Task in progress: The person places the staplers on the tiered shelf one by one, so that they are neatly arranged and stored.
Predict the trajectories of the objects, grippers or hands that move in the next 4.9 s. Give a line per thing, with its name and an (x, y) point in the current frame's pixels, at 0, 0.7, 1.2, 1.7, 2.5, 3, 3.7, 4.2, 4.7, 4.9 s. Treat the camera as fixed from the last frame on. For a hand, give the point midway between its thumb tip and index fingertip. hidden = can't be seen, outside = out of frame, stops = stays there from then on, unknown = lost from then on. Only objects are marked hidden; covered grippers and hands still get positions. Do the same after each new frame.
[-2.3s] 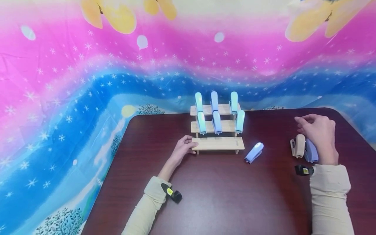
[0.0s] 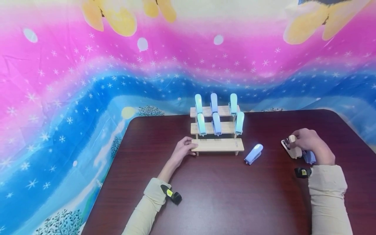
cream stapler: (293, 147) (287, 133) (274, 132) (259, 136) (247, 146) (243, 147) (241, 146) (237, 146) stops
right hand: (295, 142) (289, 126) (277, 122) (261, 127) (247, 140) (243, 143) (241, 140) (238, 141) stops

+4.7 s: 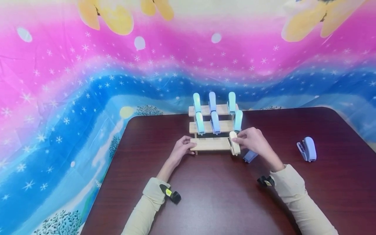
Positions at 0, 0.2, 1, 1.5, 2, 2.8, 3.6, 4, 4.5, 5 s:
lavender stapler: (251, 155) (251, 155) (251, 155) (251, 155) (251, 155) (253, 152) (260, 145) (262, 139) (266, 134) (264, 130)
right hand: (236, 140) (236, 139) (235, 137) (251, 127) (262, 129) (257, 145) (261, 140) (266, 133) (270, 127) (269, 123)

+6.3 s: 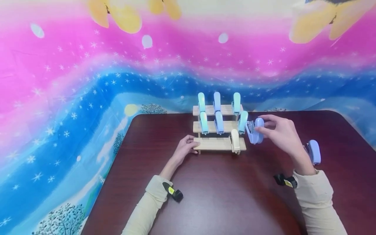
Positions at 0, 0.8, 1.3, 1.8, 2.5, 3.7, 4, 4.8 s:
lavender stapler: (256, 131) (232, 133) (230, 138) (229, 141) (226, 143) (220, 144) (219, 144) (217, 142)
right hand: (259, 123) (235, 126) (232, 130) (229, 134) (224, 135) (220, 138) stops

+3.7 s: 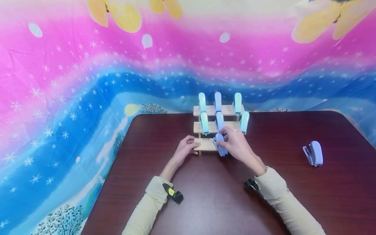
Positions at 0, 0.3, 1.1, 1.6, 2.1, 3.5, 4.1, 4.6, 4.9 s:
right hand: (220, 138) (221, 138) (220, 138) (222, 136) (244, 121) (291, 114) (309, 123) (310, 138) (315, 144)

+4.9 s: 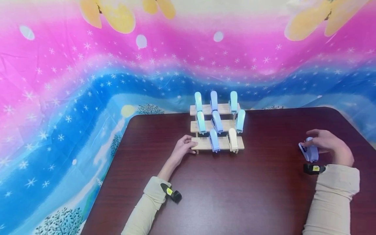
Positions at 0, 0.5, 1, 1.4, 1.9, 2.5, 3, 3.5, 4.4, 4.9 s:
lavender stapler: (310, 150) (308, 146) (303, 141) (301, 138) (301, 129) (295, 120) (289, 118) (274, 118) (236, 119) (211, 125)
right hand: (310, 140) (312, 145) (308, 140) (307, 137) (308, 124) (302, 114) (296, 110) (282, 110) (242, 110) (216, 118)

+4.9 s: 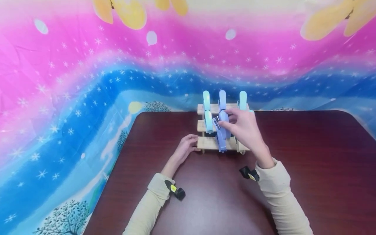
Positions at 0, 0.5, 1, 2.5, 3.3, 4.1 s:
lavender stapler: (222, 125) (214, 134) (209, 138) (208, 144) (207, 143) hidden
right hand: (224, 117) (213, 125) (208, 132) (205, 136) (203, 134) unknown

